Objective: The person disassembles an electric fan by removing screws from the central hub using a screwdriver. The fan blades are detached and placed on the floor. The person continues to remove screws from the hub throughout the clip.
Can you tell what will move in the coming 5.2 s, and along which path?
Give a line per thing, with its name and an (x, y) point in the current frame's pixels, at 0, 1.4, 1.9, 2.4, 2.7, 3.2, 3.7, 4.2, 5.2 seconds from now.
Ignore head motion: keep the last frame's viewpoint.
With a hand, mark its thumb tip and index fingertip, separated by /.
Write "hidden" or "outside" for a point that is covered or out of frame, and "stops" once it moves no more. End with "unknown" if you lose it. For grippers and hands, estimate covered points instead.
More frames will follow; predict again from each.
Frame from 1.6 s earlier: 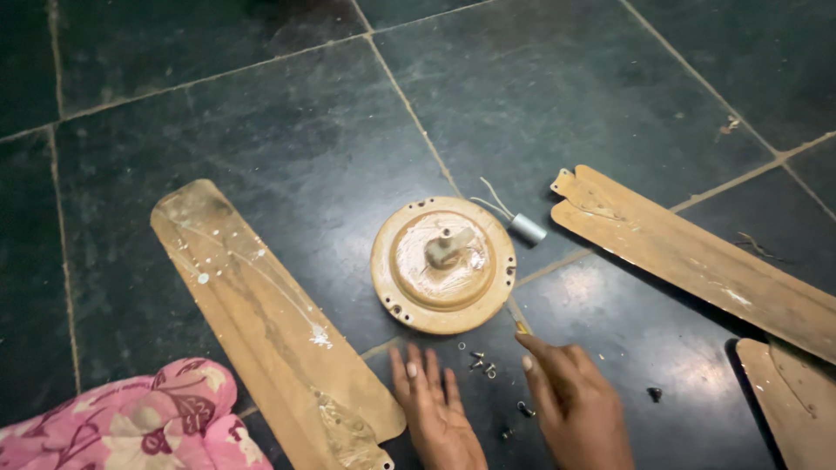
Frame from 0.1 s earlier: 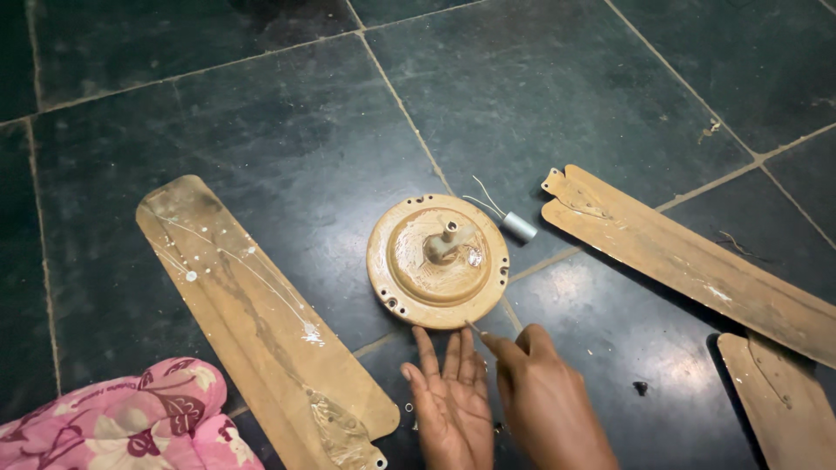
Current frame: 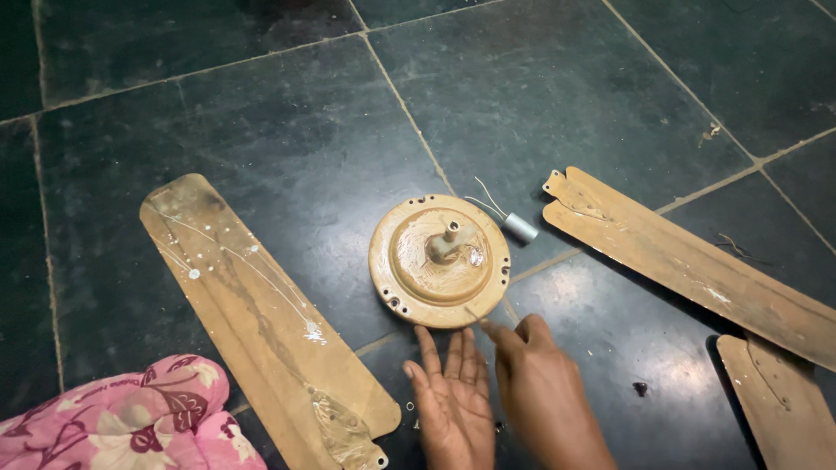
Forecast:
yellow-handled screwdriver: (487, 328) (478, 337) (465, 340) (464, 340) (463, 346) (466, 352) (565, 329) (565, 331) (509, 316)
left hand: (405, 370)/(425, 326) (409, 367)/(430, 322) (409, 368)/(431, 322) (410, 367)/(432, 321) (409, 366)/(428, 323) (415, 367)/(428, 323) (430, 369)/(447, 342) (409, 357)/(406, 331) (437, 356)/(449, 333)
right hand: (504, 358)/(489, 323) (490, 363)/(480, 325) (478, 372)/(467, 330) (477, 368)/(466, 330) (477, 369)/(467, 335) (480, 378)/(471, 344) (569, 356)/(567, 318) (564, 350)/(569, 319) (518, 352)/(511, 313)

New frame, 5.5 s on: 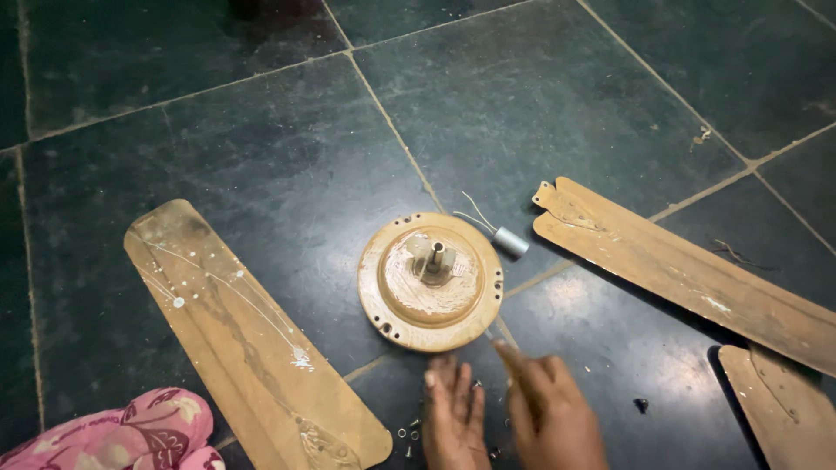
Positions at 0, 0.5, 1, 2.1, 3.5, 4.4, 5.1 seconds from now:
yellow-handled screwdriver: (503, 350) (507, 340) (502, 347) (514, 349) (498, 354) (515, 365) (537, 354)
left hand: (424, 380)/(437, 360) (412, 382)/(404, 349) (417, 381)/(409, 351) (419, 373)/(422, 336) (431, 372)/(424, 336) (438, 370)/(421, 336) (435, 362)/(440, 320)
right hand: (514, 385)/(504, 344) (516, 375)/(507, 338) (509, 380)/(499, 342) (519, 375)/(510, 346) (503, 365)/(493, 366) (513, 369)/(518, 355) (538, 366)/(542, 347)

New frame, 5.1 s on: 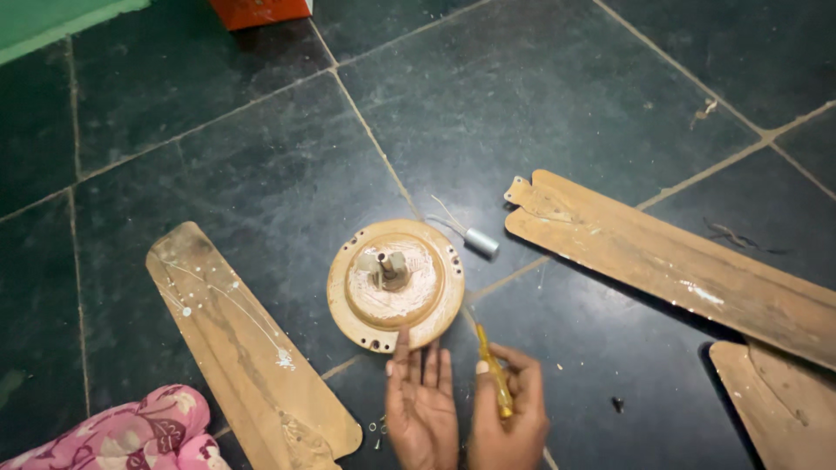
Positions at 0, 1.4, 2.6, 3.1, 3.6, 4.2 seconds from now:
round tan fan motor hub: (396, 286) (402, 303) (408, 307) stops
yellow-handled screwdriver: (489, 358) (476, 369) (484, 374) (487, 386) (482, 373) (481, 379)
left hand: (387, 366)/(403, 325) (410, 372)/(417, 360) (443, 366)/(426, 362) (446, 366)/(427, 361) stops
right hand: (487, 370)/(495, 352) (483, 373)/(481, 366) (490, 377)/(492, 374) stops

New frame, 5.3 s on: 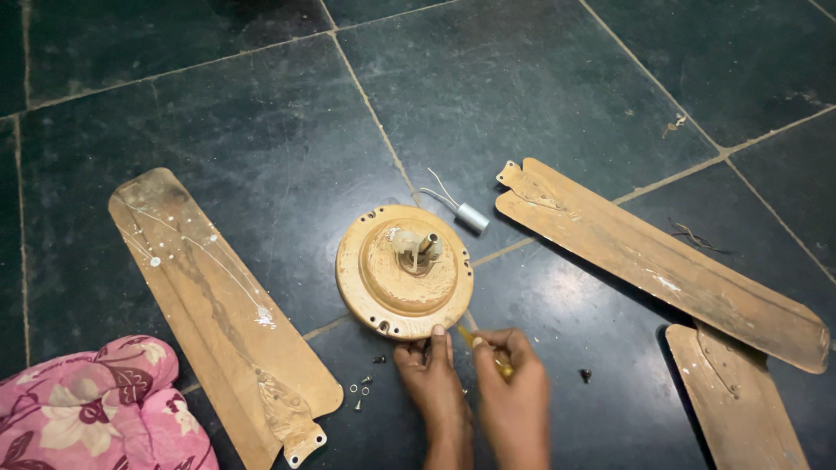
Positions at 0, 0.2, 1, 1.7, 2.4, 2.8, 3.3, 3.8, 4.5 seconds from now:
yellow-handled screwdriver: (478, 343) (478, 349) (477, 338) (499, 328) (479, 330) (474, 333) (471, 354) (466, 341) (484, 336)
left hand: (438, 329)/(420, 324) (438, 329)/(417, 323) (449, 330)/(434, 322) (382, 340)/(396, 350) (423, 328)/(409, 327) (434, 330)/(408, 320) (435, 330)/(409, 320) (439, 331)/(411, 321) (443, 327)/(424, 318)
right hand: (484, 346)/(481, 344) (486, 346)/(483, 345) (486, 344)/(482, 337) (501, 330)/(497, 311) (481, 339)/(480, 319) (483, 346)/(478, 327) (475, 353)/(469, 335) (476, 352)/(473, 332) (489, 346)/(485, 320)

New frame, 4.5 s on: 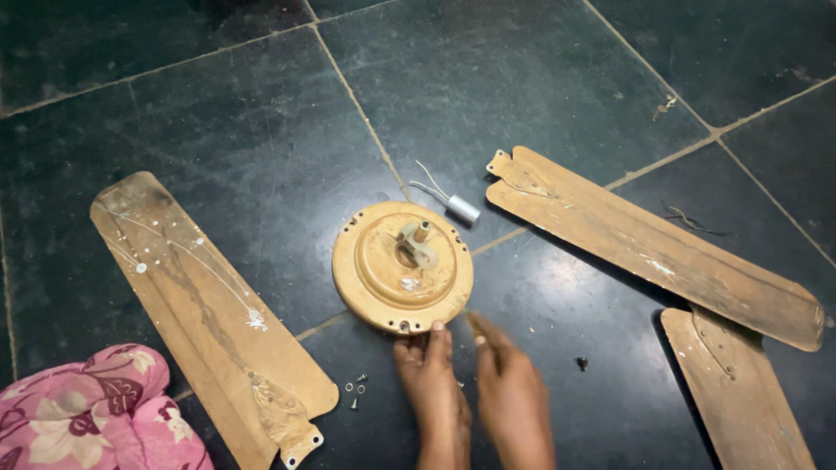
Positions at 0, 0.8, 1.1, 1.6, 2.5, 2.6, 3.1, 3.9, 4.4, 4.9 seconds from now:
yellow-handled screwdriver: (478, 333) (483, 327) (465, 338) (477, 331) (469, 349) (470, 344) (471, 341) (474, 341) (480, 326) (480, 320)
left hand: (437, 325)/(418, 316) (412, 328)/(411, 319) (423, 330)/(403, 335) (440, 328)/(413, 324) (442, 330)/(411, 322) (442, 330)/(411, 324) (442, 329)/(414, 323) stops
right hand: (484, 342)/(479, 316) (483, 341)/(484, 311) (471, 356)/(470, 326) (480, 349)/(477, 318) (480, 363)/(471, 338) (483, 360)/(475, 336) (479, 355)/(472, 331) (486, 354)/(476, 330) (489, 342)/(484, 317) (486, 335)/(484, 312)

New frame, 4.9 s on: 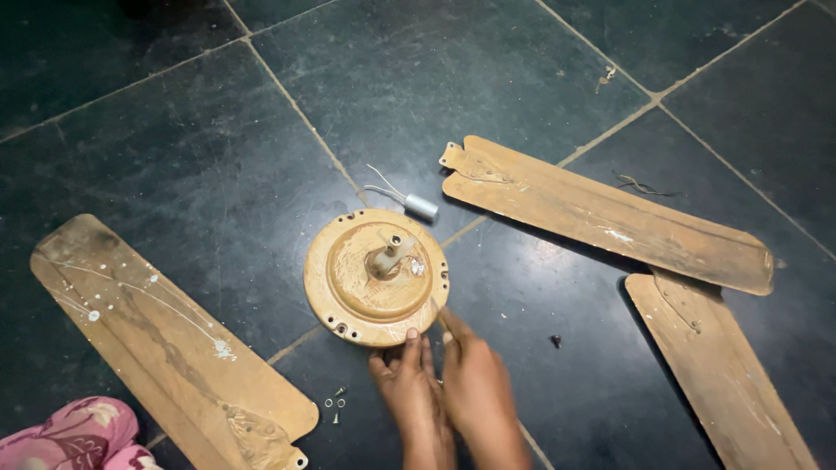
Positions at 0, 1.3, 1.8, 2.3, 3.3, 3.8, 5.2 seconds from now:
yellow-handled screwdriver: (444, 322) (443, 322) (441, 339) (486, 294) (471, 292) (444, 333) (440, 293)
left hand: (412, 334)/(389, 332) (415, 332)/(393, 333) (405, 331)/(427, 317) (402, 334)/(426, 333) (357, 347)/(336, 340) (393, 346)/(371, 344) (391, 335)/(343, 337)
right hand: (451, 337)/(448, 313) (454, 341)/(447, 314) (456, 349)/(452, 327) (489, 313)/(491, 283) (472, 313)/(475, 279) (451, 346)/(446, 319) (447, 313)/(440, 289)

